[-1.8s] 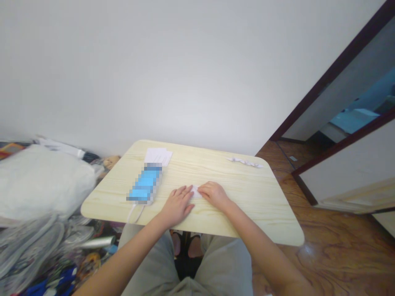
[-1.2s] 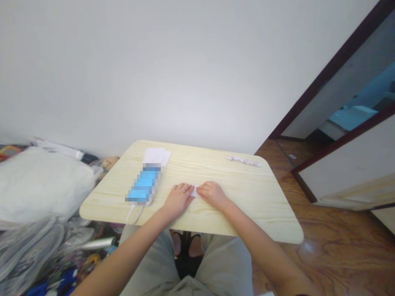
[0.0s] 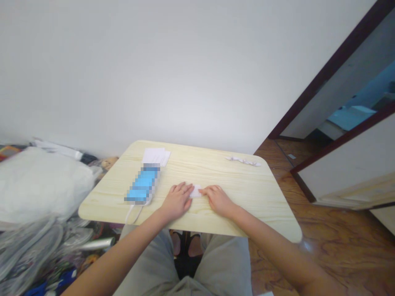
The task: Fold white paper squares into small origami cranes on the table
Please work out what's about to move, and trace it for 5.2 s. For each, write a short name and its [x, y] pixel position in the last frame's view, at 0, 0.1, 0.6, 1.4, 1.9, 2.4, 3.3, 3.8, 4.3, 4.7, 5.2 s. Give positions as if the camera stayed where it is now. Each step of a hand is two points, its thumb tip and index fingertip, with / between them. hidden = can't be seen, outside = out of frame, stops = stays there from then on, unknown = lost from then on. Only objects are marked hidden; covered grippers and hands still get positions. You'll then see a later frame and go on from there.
left hand: [191, 199]/[195, 188] [191, 200]/[196, 189] [190, 194]/[196, 191] [197, 192]/[201, 191] [197, 193]/[200, 190] [197, 193]/[201, 190] [198, 198]/[202, 192] [196, 205]/[199, 198] [196, 208]/[200, 198] [195, 199]/[198, 198] [197, 203]/[199, 193]
right hand: [209, 196]/[201, 192] [209, 195]/[201, 191] [202, 197]/[198, 192] [202, 189]/[204, 190] [204, 188]/[205, 190] [203, 187]/[205, 189] [203, 187]/[206, 187] [206, 184]/[207, 184] [203, 205]/[198, 191] [203, 202]/[198, 190] [201, 193]/[198, 192]

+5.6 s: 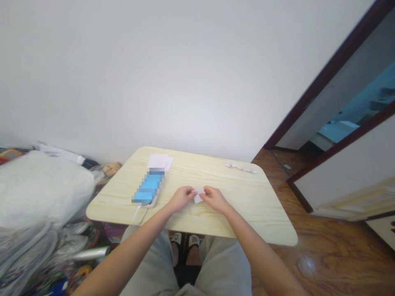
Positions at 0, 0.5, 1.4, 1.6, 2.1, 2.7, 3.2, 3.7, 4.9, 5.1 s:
left hand: [197, 191]/[195, 197] [198, 207]/[199, 198] [204, 208]/[201, 195] [203, 209]/[202, 195] [202, 209]/[203, 195] [202, 209]/[201, 188] [202, 208]/[202, 191] [202, 203]/[204, 189] [195, 199]/[199, 198] [195, 200]/[199, 199]
right hand: [201, 194]/[201, 196] [202, 194]/[203, 193] [205, 192]/[205, 192] [205, 193]/[203, 192] [207, 194]/[203, 194] [208, 196]/[202, 194] [210, 197]/[204, 192] [215, 198]/[207, 190] [203, 201]/[199, 198] [202, 199]/[199, 198]

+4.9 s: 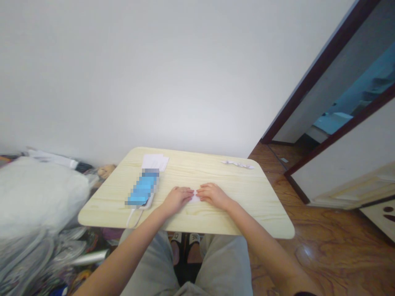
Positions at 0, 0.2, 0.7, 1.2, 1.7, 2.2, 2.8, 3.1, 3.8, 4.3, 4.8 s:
left hand: [192, 198]/[196, 196] [191, 199]/[196, 197] [191, 198]/[194, 195] [192, 199]/[195, 195] [192, 199]/[195, 195] [192, 204]/[195, 199] [192, 214]/[195, 200] [193, 216]/[195, 201] [193, 214]/[193, 198] [193, 212]/[193, 198] [184, 201]/[186, 194]
right hand: [200, 200]/[195, 197] [198, 197]/[195, 196] [196, 193]/[197, 195] [195, 194]/[198, 194] [196, 194]/[197, 195] [197, 194]/[199, 192] [197, 190]/[200, 188] [194, 191]/[198, 188] [192, 187]/[196, 182] [189, 188]/[192, 180] [193, 195]/[191, 190]

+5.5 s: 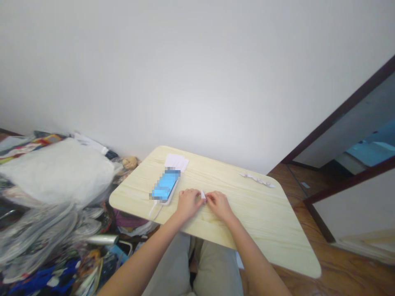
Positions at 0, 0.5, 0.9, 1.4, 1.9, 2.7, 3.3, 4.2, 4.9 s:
small folded white paper: [203, 196] [204, 192] [215, 195] [214, 194] [208, 193] [209, 194] [203, 192] [209, 194] [211, 197]
left hand: [204, 199]/[201, 196] [200, 194]/[200, 191] [167, 185]/[170, 177] [161, 182]/[168, 174] [163, 182]/[167, 174] [157, 184]/[164, 176] [203, 198]/[195, 188] [204, 194]/[203, 195] [207, 195]/[207, 196]
right hand: [208, 199]/[205, 197] [209, 195]/[208, 196] [217, 194]/[215, 196] [217, 193]/[214, 195] [212, 193]/[210, 193] [213, 193]/[211, 194] [210, 192]/[209, 195] [216, 196]/[214, 196] [216, 199]/[218, 201]

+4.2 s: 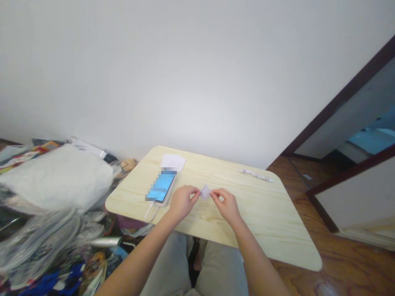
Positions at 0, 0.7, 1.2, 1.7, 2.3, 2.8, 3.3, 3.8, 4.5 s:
left hand: [200, 193]/[200, 194] [203, 194]/[203, 195] [205, 196]/[206, 197] [204, 198]/[206, 200] [205, 197]/[204, 199] [202, 197]/[201, 200] [197, 188]/[197, 189] [198, 189]/[197, 190] [201, 187]/[202, 187]
right hand: [212, 194]/[210, 194] [212, 197]/[214, 199] [210, 200]/[211, 200] [211, 201]/[210, 199] [211, 199]/[208, 199] [211, 199]/[208, 198] [217, 197]/[214, 193] [217, 188]/[215, 188] [222, 188]/[227, 186]

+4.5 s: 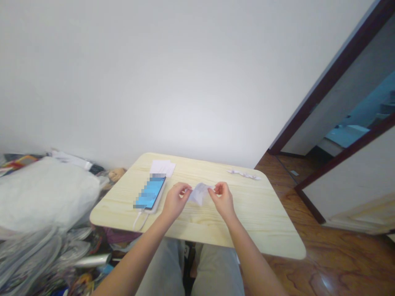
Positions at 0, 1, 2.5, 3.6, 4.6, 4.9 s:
small folded white paper: [200, 193] [203, 191] [207, 201] [201, 199] stops
left hand: [189, 190]/[191, 190] [198, 195]/[201, 191] [202, 204]/[204, 198] [198, 199]/[197, 200] [196, 198]/[197, 202] [198, 202]/[199, 202]
right hand: [210, 189]/[215, 187] [202, 195]/[199, 197] [209, 187]/[207, 181] [208, 198]/[208, 197] [208, 200]/[207, 192] [202, 204]/[202, 197]

